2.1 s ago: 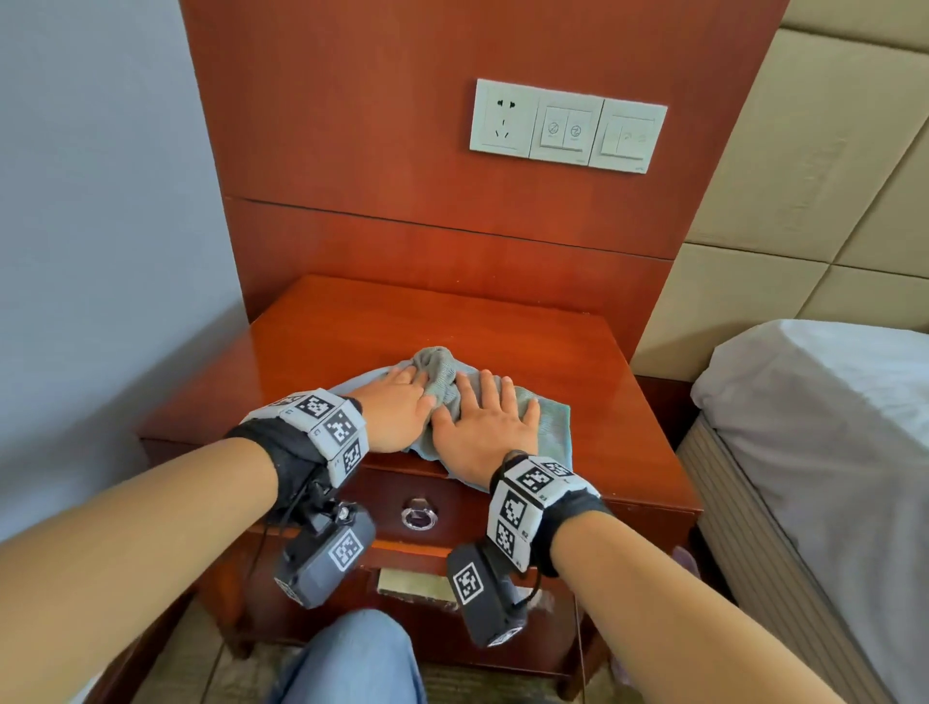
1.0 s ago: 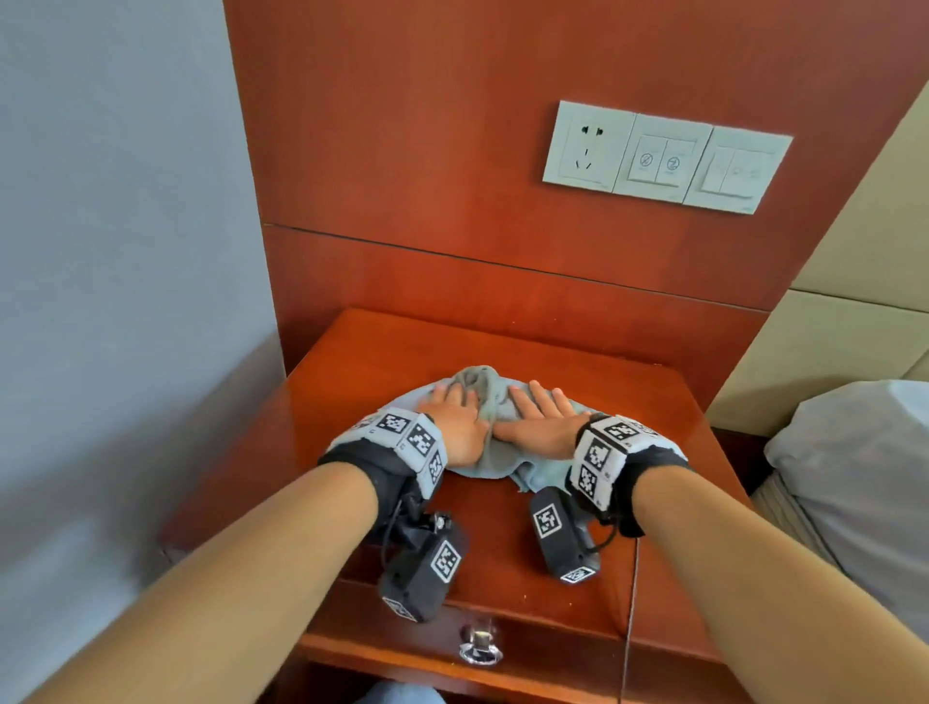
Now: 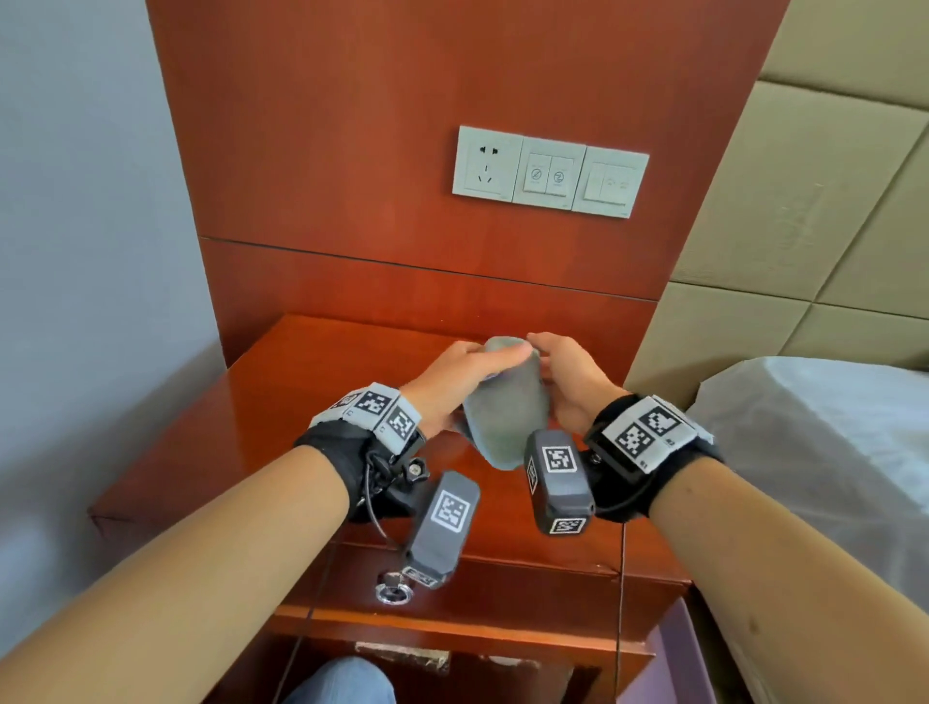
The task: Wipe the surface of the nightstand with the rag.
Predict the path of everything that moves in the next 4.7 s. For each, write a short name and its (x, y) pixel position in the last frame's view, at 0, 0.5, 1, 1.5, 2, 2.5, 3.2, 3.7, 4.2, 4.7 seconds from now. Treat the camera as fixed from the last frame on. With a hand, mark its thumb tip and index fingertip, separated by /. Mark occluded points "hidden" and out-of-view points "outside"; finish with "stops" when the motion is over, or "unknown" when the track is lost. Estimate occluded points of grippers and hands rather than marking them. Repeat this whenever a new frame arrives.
grey-blue cloth rag: (505, 401) (520, 392) (492, 444) (406, 441) (428, 435) (596, 484) (314, 446) (537, 478) (272, 457) (154, 452)
left hand: (531, 346)/(512, 373) (516, 366)/(522, 376) (460, 377)/(442, 399) (380, 419)/(386, 399) (433, 472)/(439, 415) (609, 538)/(611, 468) (331, 501)/(323, 429) (552, 543)/(552, 467) (280, 495)/(285, 438) (172, 483)/(176, 422)
right hand: (523, 338)/(503, 362) (534, 364)/(524, 360) (512, 392)/(519, 364) (418, 437)/(421, 398) (445, 457)/(440, 425) (623, 517)/(613, 475) (337, 471)/(336, 426) (562, 524)/(556, 469) (283, 486)/(296, 434) (166, 471)/(187, 420)

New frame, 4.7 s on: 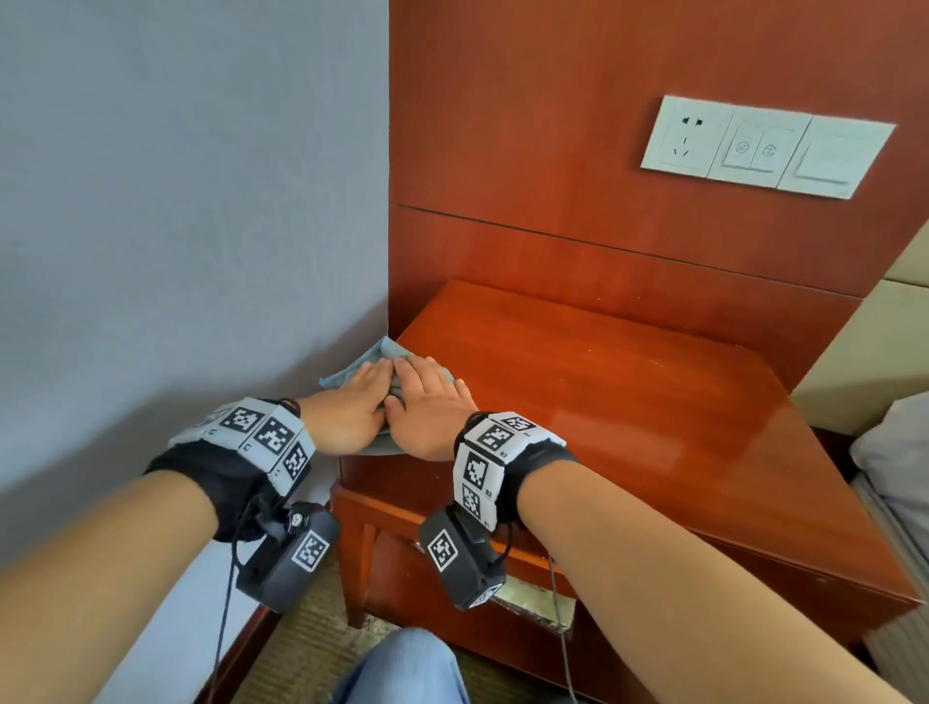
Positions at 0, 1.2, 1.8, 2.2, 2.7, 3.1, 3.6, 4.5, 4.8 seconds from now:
grey-blue cloth rag: (382, 377) (472, 293) (674, 336) (727, 347) (723, 366) (569, 335) (470, 313) (692, 352) (562, 324)
left hand: (391, 406)/(389, 357) (468, 297)/(472, 280) (669, 355)/(672, 320) (736, 365)/(727, 336) (727, 386)/(721, 355) (566, 351)/(570, 331) (466, 322)/(468, 308) (692, 381)/(685, 342) (569, 351)/(563, 313)
right hand: (390, 395)/(399, 357) (480, 294)/(483, 277) (686, 340)/(684, 324) (743, 355)/(740, 340) (731, 381)/(740, 362) (567, 345)/(580, 328) (471, 323)/(477, 305) (684, 374)/(701, 348) (560, 340)/(576, 317)

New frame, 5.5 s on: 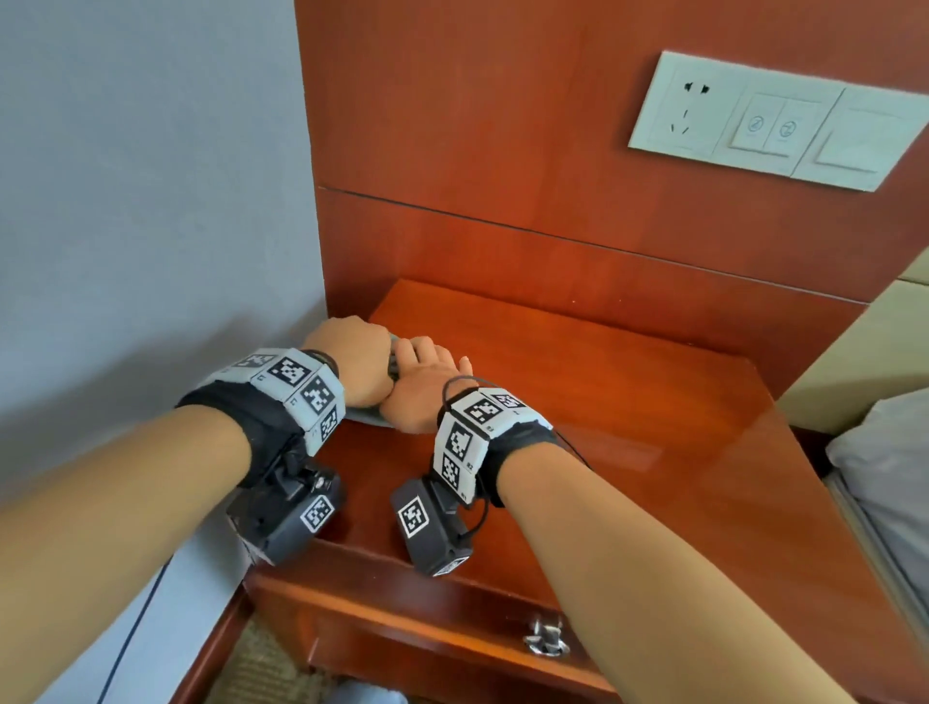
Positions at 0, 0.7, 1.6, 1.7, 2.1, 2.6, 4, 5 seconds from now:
grey-blue cloth rag: (386, 380) (765, 509) (815, 561) (808, 558) (816, 540) (591, 468) (715, 544) (624, 484)
left hand: (379, 373)/(370, 375) (768, 535)/(746, 522) (719, 482)/(703, 469) (715, 480)/(706, 468) (698, 486)/(700, 495) (540, 426)/(553, 408) (640, 487)/(678, 474) (621, 521)/(634, 455)
right hand: (379, 397)/(388, 352) (768, 540)/(774, 503) (846, 549)/(884, 488) (798, 553)/(816, 476) (815, 544)/(787, 512) (539, 479)/(551, 426) (732, 509)/(735, 504) (623, 516)/(625, 476)

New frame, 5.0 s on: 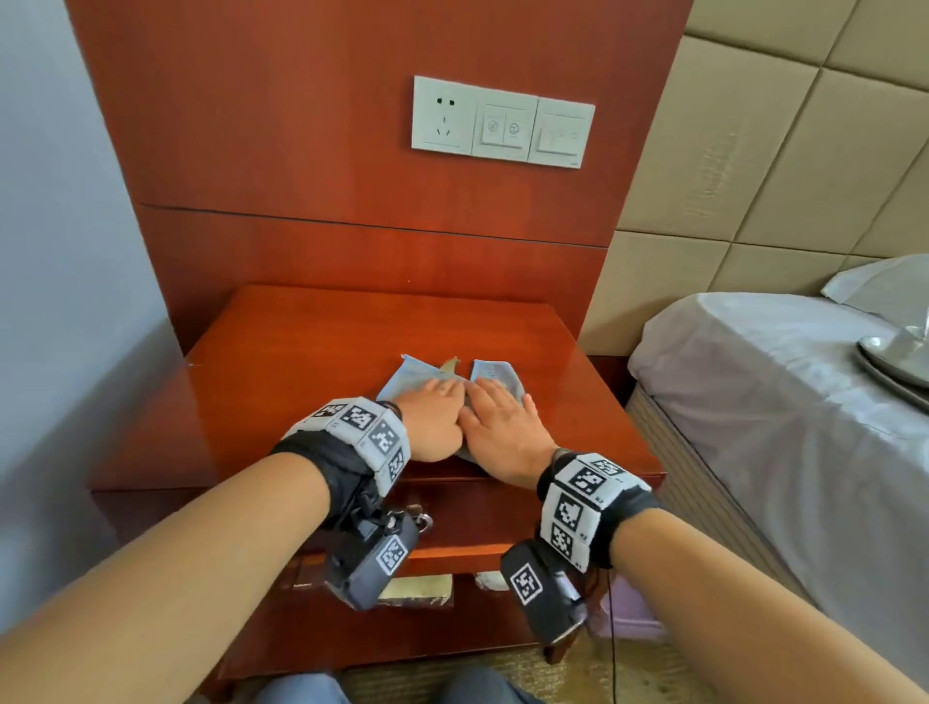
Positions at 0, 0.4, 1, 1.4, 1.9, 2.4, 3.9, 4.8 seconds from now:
grey-blue cloth rag: (457, 395) (209, 402) (542, 417) (498, 410) (181, 432) (204, 384) (530, 309) (570, 335)
left hand: (457, 419)/(463, 374) (175, 460)/(200, 402) (549, 451)/(545, 397) (519, 452)/(508, 391) (186, 460)/(190, 412) (177, 424)/(186, 374) (526, 326)/(523, 303) (574, 344)/(576, 332)
right hand: (460, 418)/(462, 394) (177, 433)/(187, 403) (549, 454)/(548, 429) (515, 452)/(503, 415) (189, 449)/(187, 424) (185, 396)/(178, 376) (526, 311)/(519, 301) (583, 337)/(582, 349)

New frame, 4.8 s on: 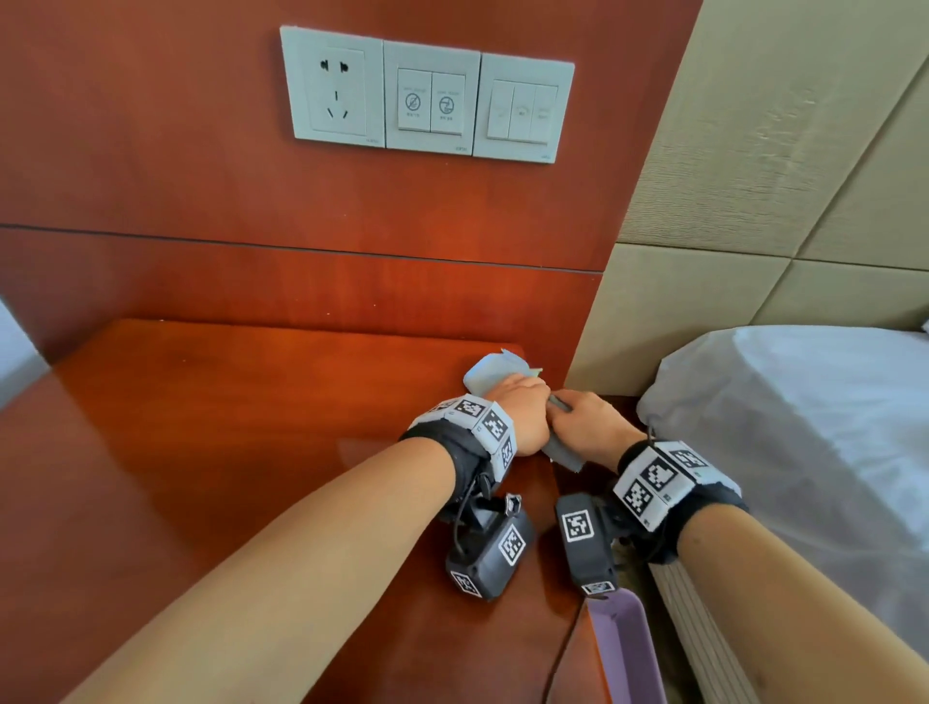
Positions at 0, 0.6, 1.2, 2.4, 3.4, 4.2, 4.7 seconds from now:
grey-blue cloth rag: (528, 401) (627, 623) outside (280, 609) outside outside (76, 359)
left hand: (531, 416)/(542, 393) (596, 592)/(596, 576) (641, 658)/(634, 665) (239, 643)/(289, 548) outside outside (59, 341)/(81, 337)
right hand: (546, 405)/(544, 422) (614, 583)/(628, 635) (643, 642)/(658, 698) (262, 620)/(301, 534) outside/(38, 538) outside (85, 343)/(93, 299)

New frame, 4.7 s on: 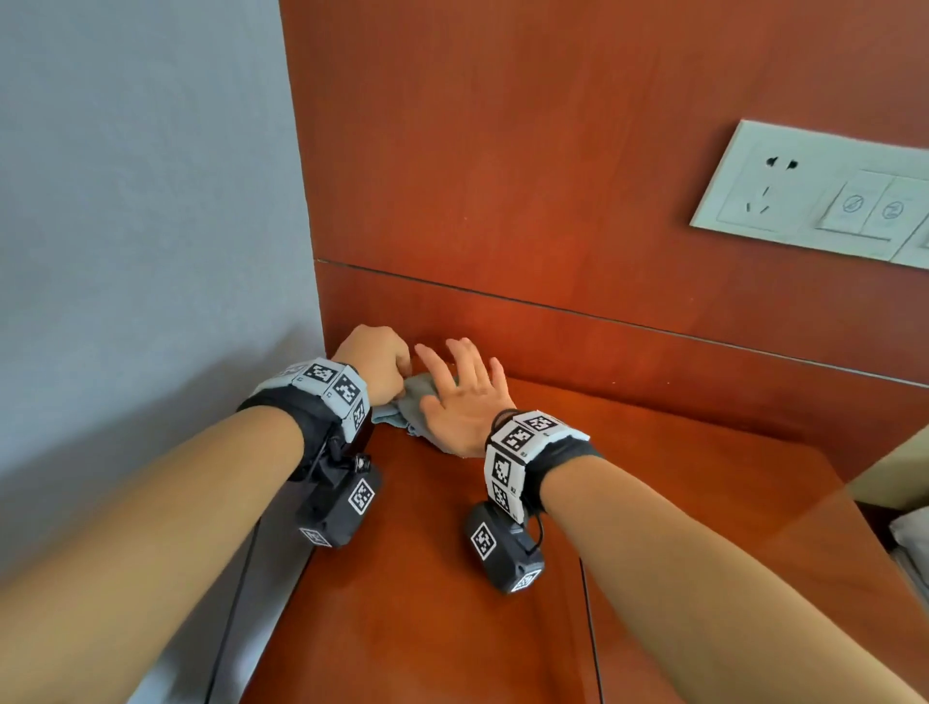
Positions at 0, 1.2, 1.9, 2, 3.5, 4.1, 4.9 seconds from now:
grey-blue cloth rag: (408, 405) (515, 392) (770, 452) (783, 453) outside outside (608, 696)
left hand: (397, 386)/(409, 382) (497, 374)/(518, 378) (760, 448)/(758, 448) (771, 445)/(764, 448) (871, 581)/(799, 605) outside/(415, 703) outside
right hand: (424, 393)/(421, 346) (518, 388)/(515, 381) (776, 450)/(756, 432) (788, 450)/(769, 436) outside outside/(639, 656) (618, 662)/(595, 597)

